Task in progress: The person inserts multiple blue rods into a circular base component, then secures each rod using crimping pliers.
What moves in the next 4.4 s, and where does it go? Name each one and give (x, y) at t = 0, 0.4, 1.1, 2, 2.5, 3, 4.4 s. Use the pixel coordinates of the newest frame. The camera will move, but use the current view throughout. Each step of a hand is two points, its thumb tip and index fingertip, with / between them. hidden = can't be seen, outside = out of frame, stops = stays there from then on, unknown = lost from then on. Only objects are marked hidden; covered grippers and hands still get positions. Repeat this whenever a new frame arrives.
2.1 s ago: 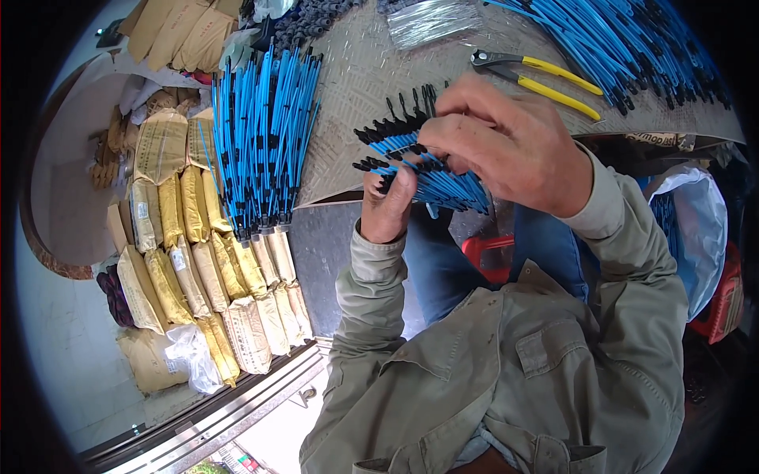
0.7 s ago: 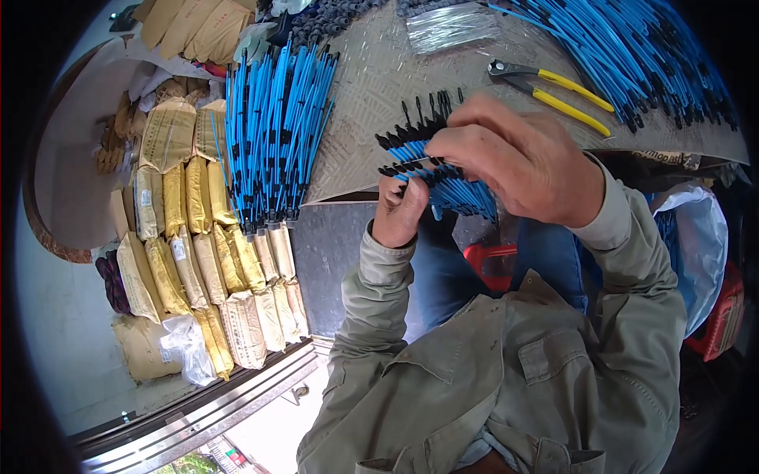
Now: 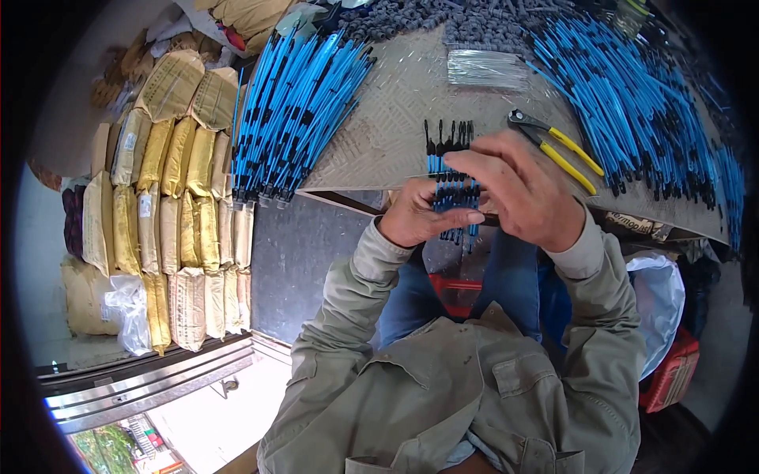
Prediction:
thin metal wire: (448, 174) (454, 194) hidden hidden (427, 176) stops
thin metal wire: hidden hidden hidden (493, 83) (477, 144) (471, 150) (450, 148)
left hand: (471, 221)/(478, 194) (470, 220)/(478, 204) (471, 212)/(479, 197) (467, 205)/(474, 195) (467, 212)/(474, 201) stops
right hand: (476, 187)/(462, 161) (493, 78)/(498, 76) (489, 75)/(493, 73) (501, 90)/(502, 92) (498, 153)/(490, 141) (478, 148)/(472, 131) (454, 159)/(458, 147)

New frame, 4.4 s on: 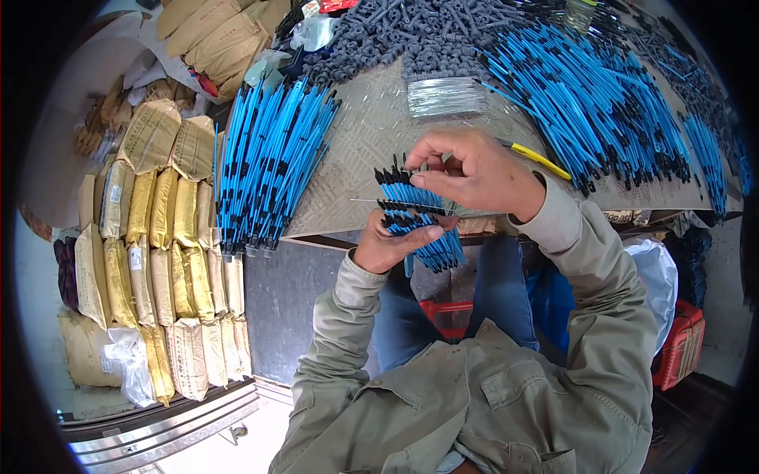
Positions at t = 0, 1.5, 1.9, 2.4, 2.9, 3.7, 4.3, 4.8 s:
bundle of blue and black umbrella ribs: (415, 211) (414, 218) (417, 220) (424, 217) (425, 211) (430, 240) (437, 240) (438, 233)
thin metal wire: (397, 203) (398, 216) (407, 221) (416, 219) (413, 220) (443, 284) hidden hidden
thin metal wire: (415, 173) (399, 184) (400, 190) (427, 192) (430, 187) (444, 254) (432, 230) (443, 245)
left hand: (439, 232)/(442, 215) (440, 243)/(444, 218) (443, 247)/(447, 227) (451, 246)/(453, 221) (447, 245)/(453, 220) (433, 283)/(455, 249) (419, 300)/(433, 247) (396, 270)/(399, 207)
right hand: (420, 183)/(422, 171) (403, 203)/(403, 183) (400, 203)/(402, 183) (445, 201)/(456, 179) (469, 203)/(453, 164) (440, 224)/(415, 199) (433, 208)/(413, 193) (432, 190)/(413, 165)

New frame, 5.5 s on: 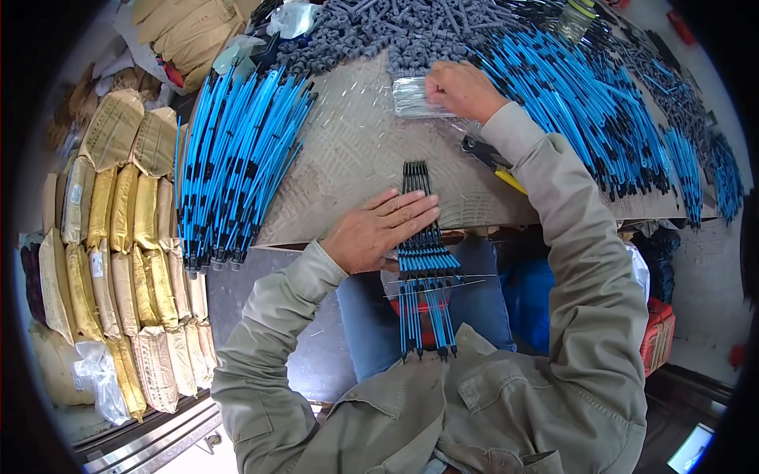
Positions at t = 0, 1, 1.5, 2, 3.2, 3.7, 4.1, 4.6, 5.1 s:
bundle of blue and black umbrella ribs: (425, 255) (420, 259) (419, 263) (420, 267) (424, 265) (428, 265) (431, 265) (416, 274) (425, 257)
thin metal wire: (434, 287) (422, 299) (423, 300) (423, 307) (428, 307) (437, 302) (444, 298) hidden hidden
thin metal wire: (441, 277) (431, 286) (431, 286) (429, 295) (437, 295) (447, 292) (454, 289) (453, 258) (451, 226)
thin metal wire: hidden (435, 113) (448, 169) (440, 172) (427, 162) (426, 164) (416, 167) hidden hidden
right hand: (431, 94)/(437, 91) (443, 107)/(446, 107) (468, 176)/(463, 170) (464, 174)/(455, 169) (453, 161)/(445, 158) (442, 161)/(444, 158) (452, 163)/(453, 156) (433, 309)/(441, 291) (427, 266)/(441, 255)

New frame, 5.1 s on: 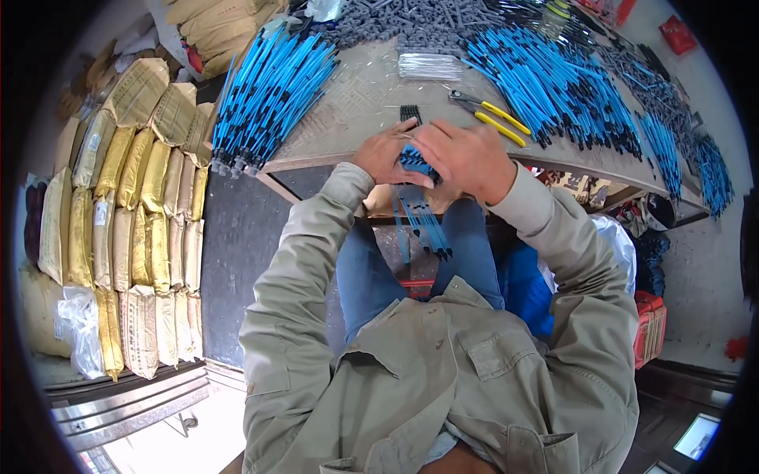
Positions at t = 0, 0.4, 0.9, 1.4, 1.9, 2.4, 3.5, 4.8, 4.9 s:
bundle of blue and black umbrella ribs: (416, 168) (421, 161) (450, 152) (476, 232) (459, 226) (468, 230) (460, 239) (468, 237) (467, 238)
thin metal wire: (439, 152) (438, 133) hidden hidden hidden hidden hidden hidden hidden
gray plastic circular hub: hidden hidden hidden hidden (386, 48) (384, 36) (413, 195) (430, 191) (430, 192)
left hand: (425, 179)/(425, 137) (428, 173)/(425, 141) (454, 174)/(449, 138) (457, 239)/(461, 232) (395, 48)/(384, 52) (400, 44)/(392, 38) (400, 187)/(412, 176) (438, 206)/(420, 176) (438, 207)/(419, 175)
right hand: (418, 156)/(428, 145) (457, 157)/(470, 121) (440, 134)/(425, 119) (468, 203)/(457, 199) (445, 217)/(433, 214) (457, 216)/(443, 217) (445, 230)/(431, 223) (453, 227)/(442, 215) (453, 226)/(442, 216)

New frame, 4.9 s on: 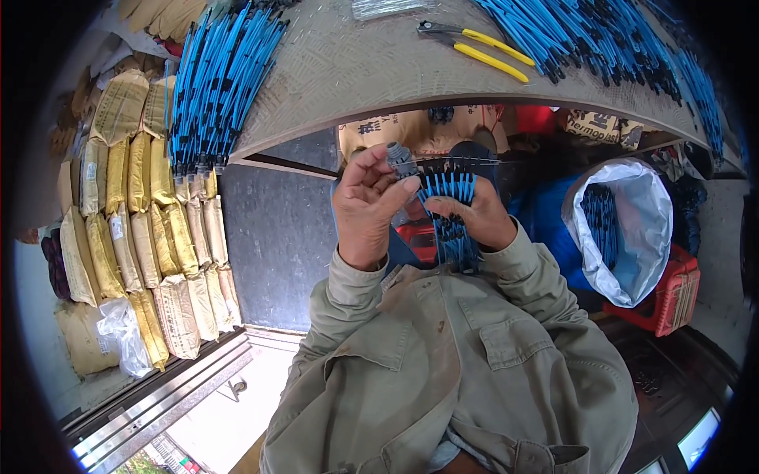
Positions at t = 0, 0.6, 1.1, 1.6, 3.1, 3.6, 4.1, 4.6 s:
bundle of blue and black umbrella ribs: (452, 216) (452, 212) (456, 216) (453, 221) (451, 226) (450, 224) (436, 226) (427, 225)
gray plastic circular hub: (401, 161) (408, 158) (412, 159) (407, 165) (405, 189) (404, 193) (389, 194) (384, 207)
left hand: (411, 180)/(387, 141) (411, 185)/(399, 144) (419, 190)/(403, 147) (417, 187)/(397, 152) (397, 203)/(413, 169) (397, 213)/(399, 178) (382, 212)/(387, 177) (370, 221)/(388, 189)
right hand: (431, 204)/(420, 189) (431, 200)/(426, 193) (434, 202)/(428, 190) (430, 210)/(423, 192) (441, 206)/(429, 180) (431, 211)/(431, 188) (412, 218)/(416, 195) (407, 224)/(404, 208)

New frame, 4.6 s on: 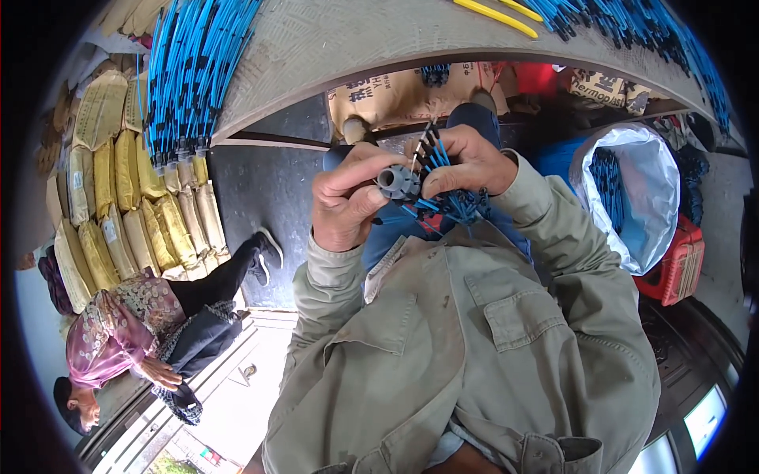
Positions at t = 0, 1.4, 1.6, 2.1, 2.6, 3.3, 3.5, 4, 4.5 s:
bundle of blue and black umbrella ribs: (446, 199) (488, 223) (511, 188) (471, 188) (454, 178) (472, 146) (477, 136) (467, 160) (468, 162)
gray plastic circular hub: (397, 182) (437, 237) (483, 148) (457, 136) (429, 125) (424, 95) (435, 84) (412, 81) (410, 88)
left hand: (384, 200)/(399, 160) (408, 237)/(447, 197) (469, 173)/(467, 119) (454, 153)/(456, 124) (423, 139)/(418, 114) (427, 112)/(419, 96) (439, 103)/(425, 84) (419, 94)/(408, 79) (415, 97)/(407, 79)
right hand: (422, 198)/(416, 180) (457, 244)/(462, 218) (486, 191)/(505, 181) (456, 160)/(469, 154) (453, 147)/(462, 141) (463, 168)/(490, 117) (450, 179)/(476, 132) (506, 274)/(464, 242) (467, 231)/(444, 209)

